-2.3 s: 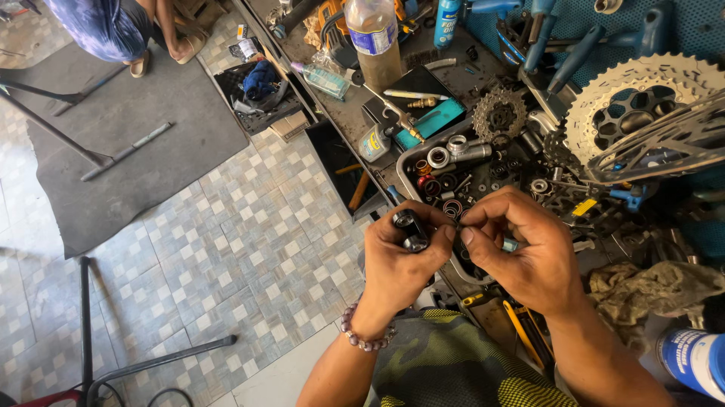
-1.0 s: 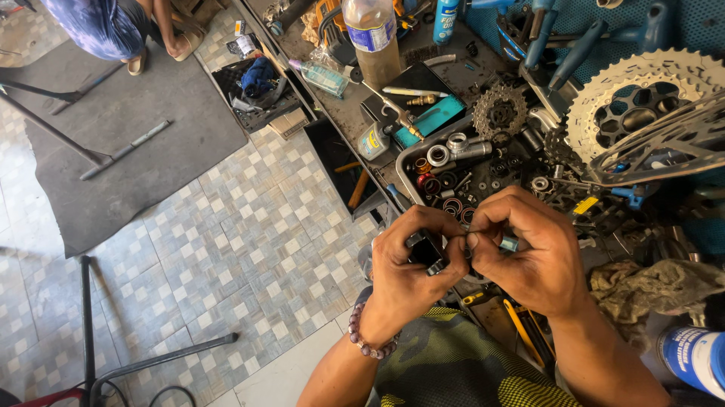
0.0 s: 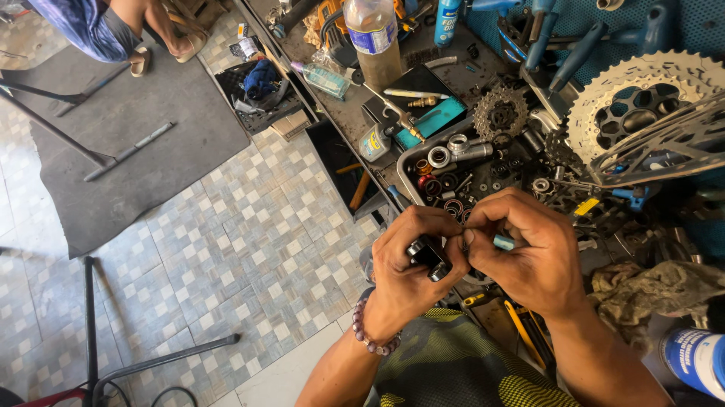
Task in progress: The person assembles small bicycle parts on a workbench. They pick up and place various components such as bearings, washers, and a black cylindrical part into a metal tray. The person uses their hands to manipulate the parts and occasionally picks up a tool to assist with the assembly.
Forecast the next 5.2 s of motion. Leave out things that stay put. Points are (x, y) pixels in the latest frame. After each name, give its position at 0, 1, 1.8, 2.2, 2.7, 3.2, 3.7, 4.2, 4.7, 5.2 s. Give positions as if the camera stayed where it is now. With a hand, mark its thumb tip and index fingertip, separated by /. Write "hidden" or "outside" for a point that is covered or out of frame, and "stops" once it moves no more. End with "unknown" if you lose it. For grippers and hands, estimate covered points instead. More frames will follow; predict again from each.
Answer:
black forked suspension link with bearings: (428, 258) (401, 233) (397, 241) (401, 242) (398, 230) (396, 235) (392, 243) (394, 249) (405, 244) (427, 248)
tiny dark bearing seal ring: (463, 231) (444, 227) (438, 206) (440, 208) (441, 212) (441, 221) (444, 204) (439, 210) (438, 208) (431, 214)
left hand: (460, 239)/(451, 230) (437, 241)/(431, 226) (425, 214)/(426, 201) (430, 218)/(428, 210) (437, 221)/(429, 215) (437, 235)/(430, 229) (423, 216)/(421, 215) (424, 219)/(428, 206) (440, 222)/(431, 220) (457, 240)/(443, 204)
right hand: (471, 235)/(475, 224) (453, 233)/(454, 219) (447, 211)/(449, 208) (449, 214)/(451, 214) (448, 221)/(453, 210) (448, 229)/(452, 226) (471, 201)/(456, 201) (451, 213)/(454, 215) (447, 216)/(450, 209) (439, 220)/(446, 210)

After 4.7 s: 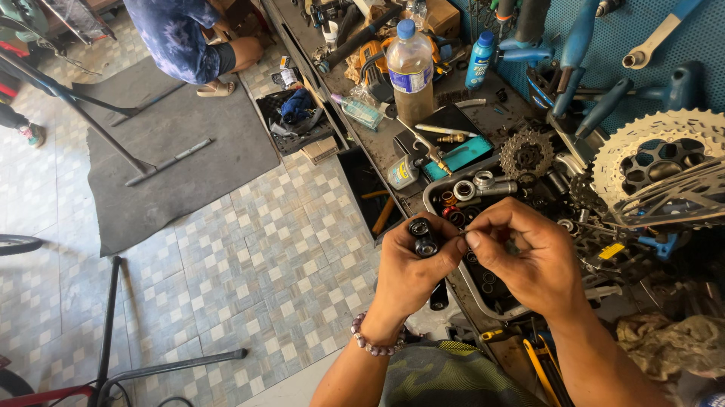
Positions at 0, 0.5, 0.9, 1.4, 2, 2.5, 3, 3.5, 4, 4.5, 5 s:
black forked suspension link with bearings: (429, 262) (449, 268) (446, 263) (452, 286) (452, 268) (450, 268) (448, 270) (454, 278) (452, 259) (453, 257) (452, 286)
tiny dark bearing seal ring: (463, 232) (457, 234) (449, 239) (453, 249) (460, 250) (460, 250) (454, 244) (456, 241) (460, 245) (457, 242) (454, 240)
left hand: (465, 244)/(456, 242) (479, 263)/(467, 230) (474, 276)/(466, 232) (478, 292)/(476, 239) (476, 287)/(467, 236) (478, 285)/(460, 234) (474, 279)/(469, 232) (476, 279)/(480, 231) (478, 280)/(469, 221) (477, 272)/(452, 219) (478, 280)/(483, 240)
right hand: (472, 240)/(475, 234) (465, 241)/(473, 231) (458, 264)/(454, 246) (470, 258)/(480, 245) (471, 263)/(478, 244) (473, 263)/(477, 247) (467, 262)/(470, 240) (477, 256)/(463, 225) (469, 255)/(464, 237) (473, 260)/(468, 242) (480, 244)/(459, 226)

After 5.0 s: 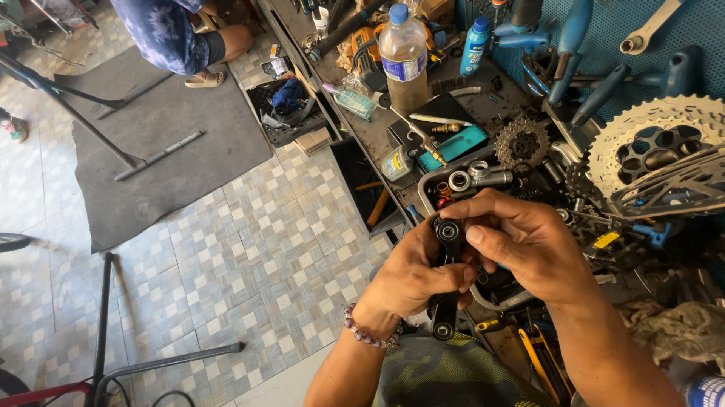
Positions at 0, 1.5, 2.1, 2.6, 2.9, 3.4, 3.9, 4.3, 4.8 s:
black forked suspension link with bearings: (446, 278) (452, 257) (422, 219) (460, 215) (464, 220) (450, 224) (458, 224) (482, 234) (437, 236)
left hand: (473, 271)/(477, 229) (471, 245)/(459, 213) (427, 192)/(418, 182) (443, 234)/(420, 181) (419, 244)/(414, 203) (400, 242)/(403, 207) (406, 239)/(406, 208) (443, 269)/(451, 235) (413, 249)/(421, 204)
right hand: (474, 235)/(452, 216) (499, 218)/(493, 185) (452, 275)/(465, 220) (504, 214)/(499, 199) (510, 213)/(511, 204) (507, 250)/(504, 206) (502, 244)/(502, 205) (507, 248)/(512, 210) (448, 270)/(456, 232)

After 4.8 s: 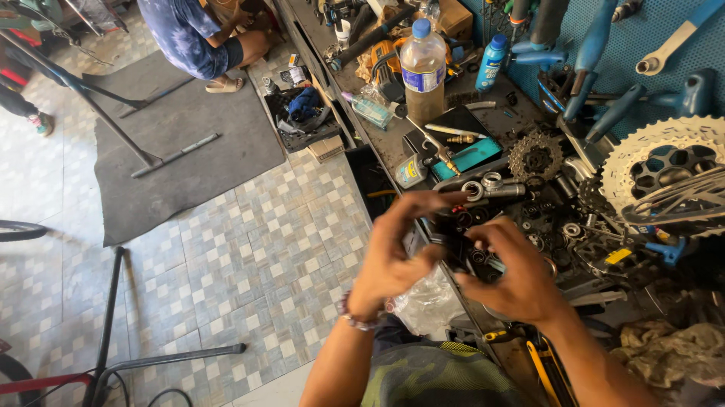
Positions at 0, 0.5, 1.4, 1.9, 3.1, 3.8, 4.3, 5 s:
black forked suspension link with bearings: (453, 243) (480, 239) (481, 233) (443, 242) (460, 231) (512, 231) (469, 226) (525, 225)
left hand: (431, 253)/(442, 210) (474, 284)/(481, 249) (478, 282)/(484, 246) (419, 250)/(431, 210) (433, 239)/(438, 197) (471, 268)/(477, 230) (438, 241)/(451, 195) (497, 267)/(503, 233)
right hand: (461, 278)/(470, 241) (472, 253)/(488, 214) (476, 244)/(489, 207) (461, 281)/(467, 238) (481, 271)/(492, 227) (545, 240)/(545, 225) (492, 261)/(504, 214) (545, 223)/(549, 180)

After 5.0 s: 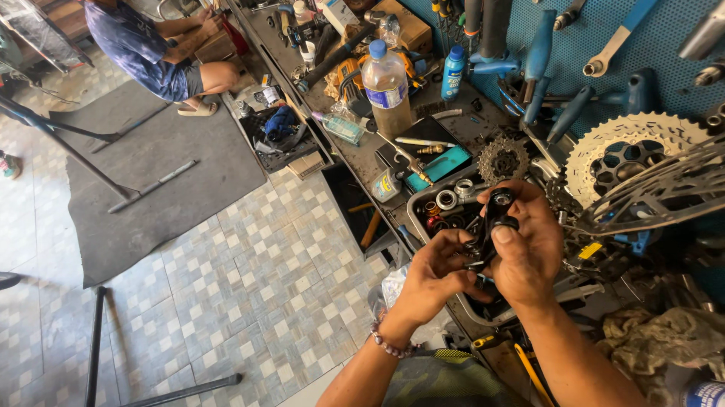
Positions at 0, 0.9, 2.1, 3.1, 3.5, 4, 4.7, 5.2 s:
black forked suspension link with bearings: (487, 232) (450, 239) (439, 281) (453, 289) (419, 282) (417, 284) (442, 249) (439, 251)
left hand: (468, 275)/(471, 241) (399, 258)/(401, 221) (438, 305)/(439, 262) (397, 294)/(395, 268) (420, 307)/(415, 261) (433, 293)/(425, 242) (408, 268)/(412, 227) (395, 272)/(395, 233)
right hand: (500, 230)/(501, 188) (485, 257)/(483, 215) (436, 287)/(437, 248) (465, 309)/(466, 293) (415, 290)/(411, 243) (410, 320)/(410, 266) (472, 276)/(475, 232) (476, 270)/(482, 225)

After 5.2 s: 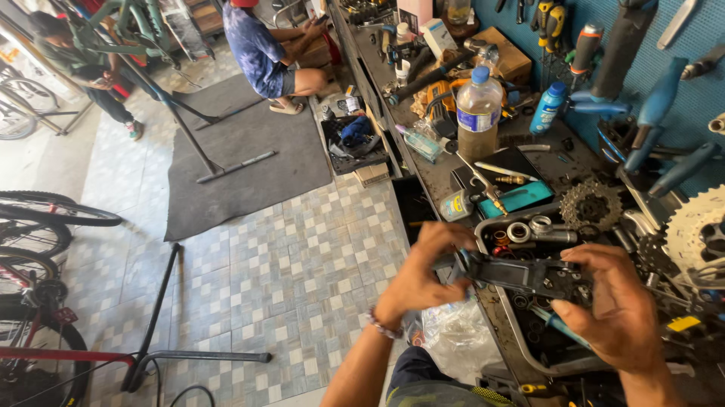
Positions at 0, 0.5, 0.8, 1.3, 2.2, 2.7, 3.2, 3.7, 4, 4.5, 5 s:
black forked suspension link with bearings: (515, 275) (511, 266) (513, 274) (532, 275) (495, 269) (532, 278) (510, 271) (517, 298) (525, 280) (488, 261) (504, 283)
left hand: (462, 286)/(472, 247) (460, 268)/(467, 235) (511, 296)/(522, 257) (522, 326)/(525, 287) (448, 277)/(451, 241) (478, 298)/(481, 264) (512, 293)/(517, 247) (507, 327)/(510, 286) (474, 296)/(480, 259) (461, 268)/(465, 230) (500, 319)/(504, 274)
right hand: (553, 303)/(569, 259) (544, 298)/(557, 262) (494, 304)/(511, 265) (529, 289)/(539, 252) (534, 305)/(544, 268) (558, 302)/(565, 259) (492, 305)/(506, 267) (504, 313)/(514, 273) (558, 303)/(574, 264) (510, 301)/(525, 262) (494, 298)/(507, 259)

